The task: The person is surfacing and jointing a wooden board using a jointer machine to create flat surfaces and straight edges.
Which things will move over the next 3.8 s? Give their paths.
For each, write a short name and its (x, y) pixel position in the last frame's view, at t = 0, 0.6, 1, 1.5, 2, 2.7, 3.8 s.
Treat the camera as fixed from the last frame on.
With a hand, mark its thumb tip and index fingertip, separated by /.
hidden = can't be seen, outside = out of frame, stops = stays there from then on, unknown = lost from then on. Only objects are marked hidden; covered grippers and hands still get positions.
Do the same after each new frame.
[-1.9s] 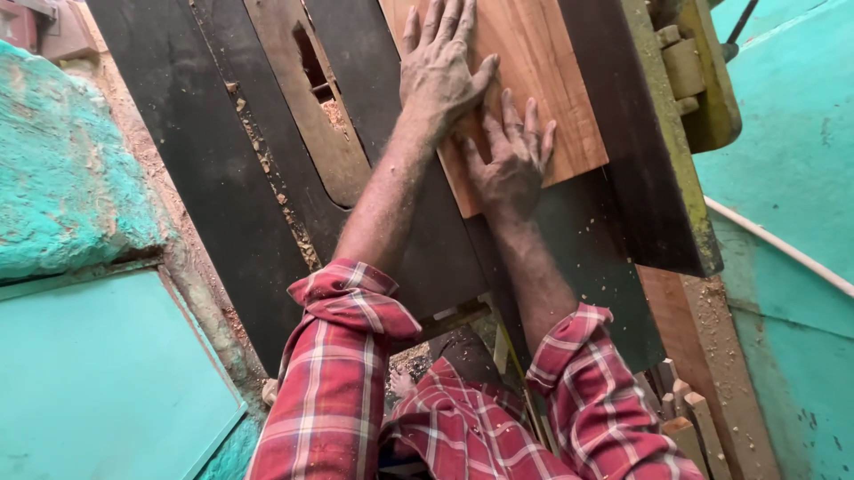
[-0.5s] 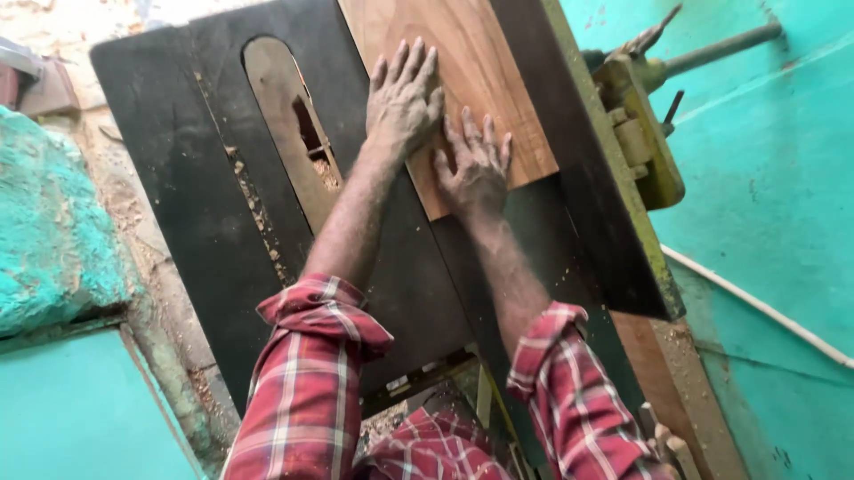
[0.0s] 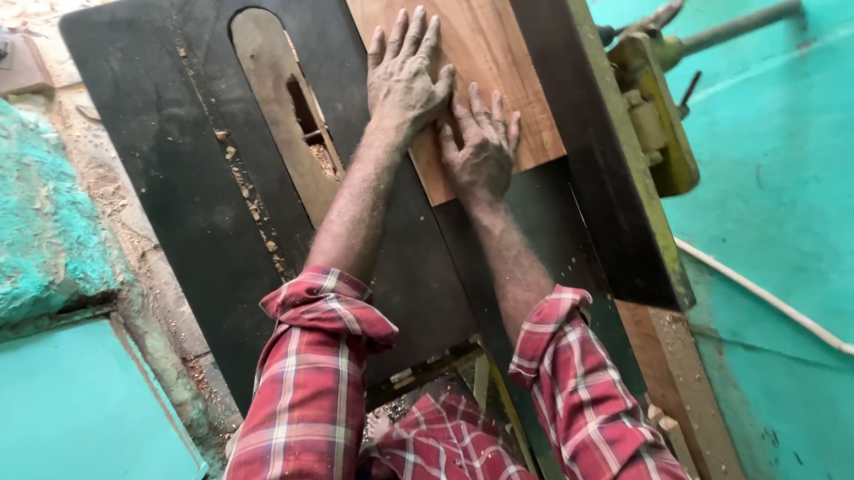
wide wooden board: (451, 53) (459, 3) outside outside outside outside (374, 340)
left hand: (453, 70)/(434, 15) outside outside outside outside outside (357, 410)/(353, 360)
right hand: (443, 126)/(459, 92) (439, 52)/(454, 22) (430, 31)/outside (428, 22)/outside (424, 20)/outside (393, 13)/outside (406, 447)/(387, 427)

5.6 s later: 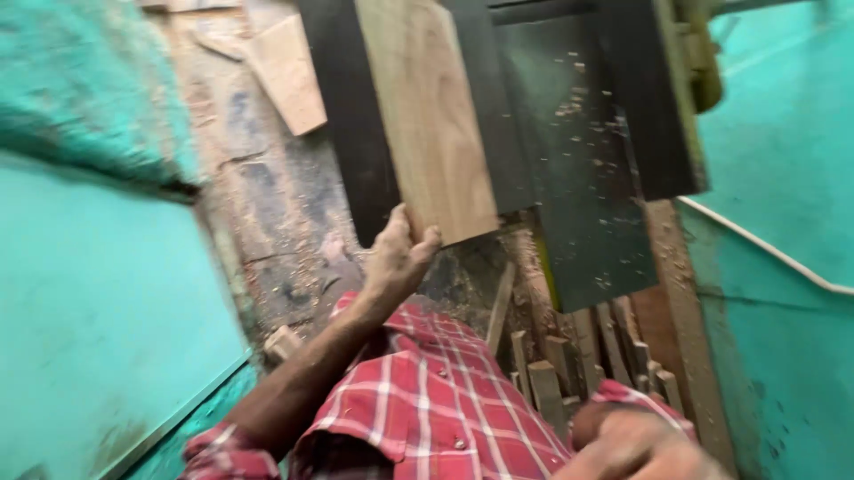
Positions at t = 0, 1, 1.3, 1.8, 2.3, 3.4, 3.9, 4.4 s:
wide wooden board: (427, 107) (500, 166) (495, 167) (570, 176) (430, 126) (452, 78) stops
left hand: (427, 229)/(405, 201) (439, 248)/(458, 219) (435, 234)/(458, 202) (518, 214)/(551, 176) (372, 73)/(380, 89) (227, 8)/(230, 15) (339, 5)/(334, 12) (407, 29)/(404, 34)
right hand: outside/(624, 411) (527, 266)/(512, 249) (525, 264)/(507, 250) (663, 280)/(632, 251) (460, 280)/(489, 224) outside outside unknown

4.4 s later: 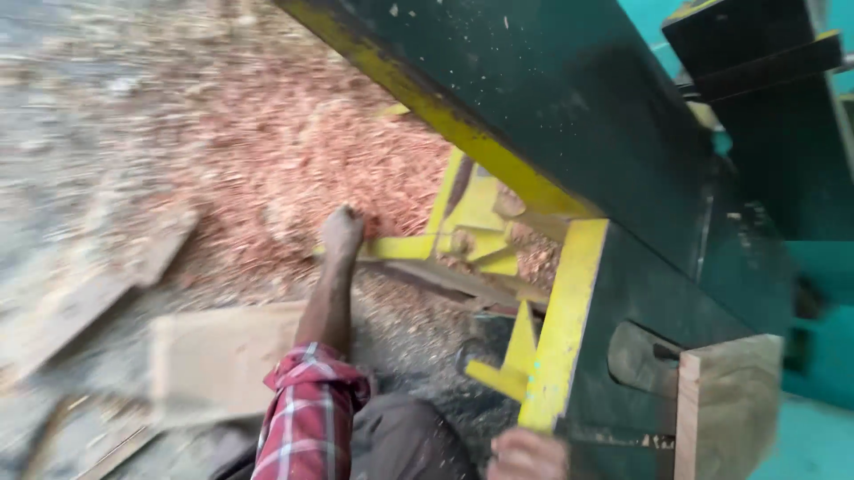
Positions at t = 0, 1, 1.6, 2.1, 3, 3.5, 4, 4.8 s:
wide wooden board: (729, 411) (729, 411) (729, 411) (724, 348) (830, 207) (790, 193) (775, 195) (757, 183)
pinch of reddish wood shavings: (360, 221) (617, 385) (621, 128) (676, 173) hidden hidden hidden hidden
left hand: (358, 219)/(350, 221) (654, 469)/(673, 438) (664, 411)/(644, 406) (694, 388)/(668, 375) (739, 252)/(716, 265) (690, 181)/(670, 165) (677, 176)/(655, 161) (672, 168)/(650, 150)

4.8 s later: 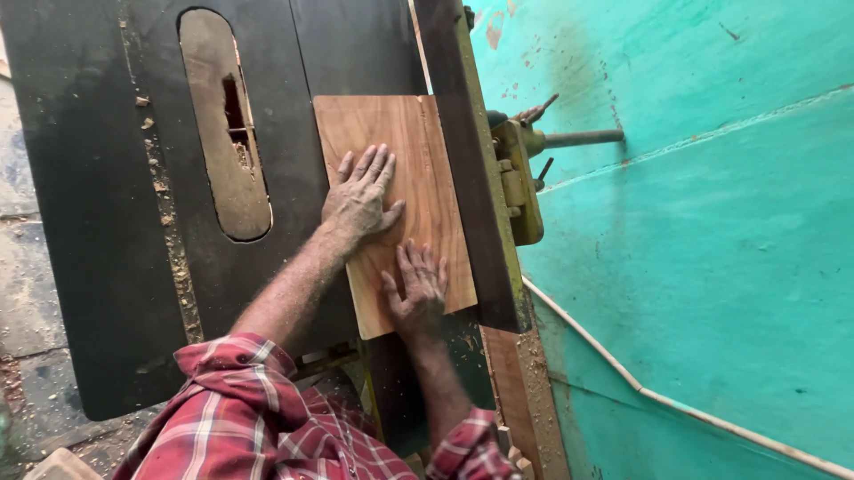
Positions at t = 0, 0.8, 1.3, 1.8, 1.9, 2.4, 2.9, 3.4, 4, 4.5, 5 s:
wide wooden board: (394, 213) (393, 184) (391, 167) (391, 156) (392, 152) (392, 127) (390, 121) (381, 94) (387, 68) (391, 49) (381, 38)
left hand: (400, 205)/(389, 155) (395, 174)/(385, 122) (402, 148)/(391, 95) (400, 138)/(387, 85) (399, 135)/(385, 82) (396, 112)/(384, 59) (388, 115)/(380, 62) (381, 87)/(374, 39) (379, 60)/(371, 10) (383, 21)/outside (374, 2)/outside
right hand: (389, 274)/(405, 248) (397, 235)/(417, 213) (387, 218)/(411, 186) (380, 203)/(406, 175) (378, 199)/(403, 172) (367, 172)/(397, 147) (368, 164)/(396, 138) (362, 137)/(388, 111) (359, 103)/(386, 81) (363, 64)/(390, 45) (357, 47)/(384, 28)

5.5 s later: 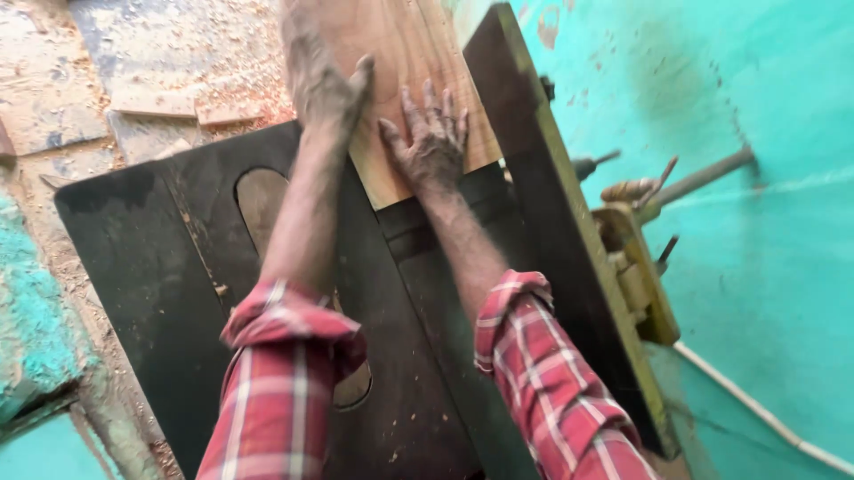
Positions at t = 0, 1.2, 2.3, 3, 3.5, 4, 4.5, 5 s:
wide wooden board: (400, 73) (320, 416) outside outside (288, 442) outside outside outside
left hand: (373, 63)/(313, 18) outside/(322, 417) outside outside outside outside outside outside
right hand: (380, 124)/(406, 86) outside outside outside/(300, 452) outside/(324, 470) outside outside outside

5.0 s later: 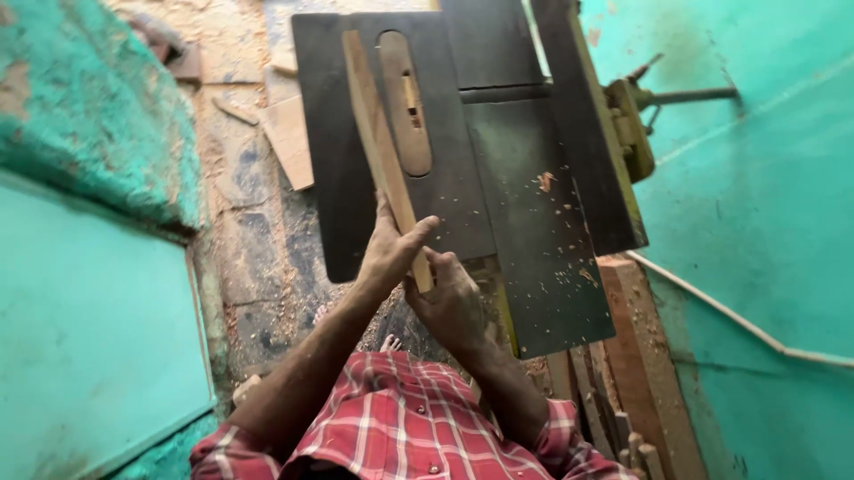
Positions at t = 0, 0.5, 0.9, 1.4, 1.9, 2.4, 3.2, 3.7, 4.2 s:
wide wooden board: (386, 157) (351, 219) (347, 221) (479, 157) (562, 223) (584, 224) (534, 131) (521, 102) (524, 82)
left hand: (432, 219)/(384, 188) (324, 260)/(327, 262) (286, 264)/(279, 250) (402, 198)/(393, 184) (539, 183)/(523, 184) (579, 231)/(562, 191) (534, 136)/(521, 100) (518, 107)/(507, 72) (520, 81)/(511, 46)
right hand: (406, 278)/(425, 251) (383, 320)/(377, 270) (402, 301)/(375, 277) (584, 206)/(608, 175) (637, 279)/(630, 282) (615, 290)/(625, 267) (539, 176)/(540, 170) (497, 143)/(512, 132) (505, 117)/(518, 104)

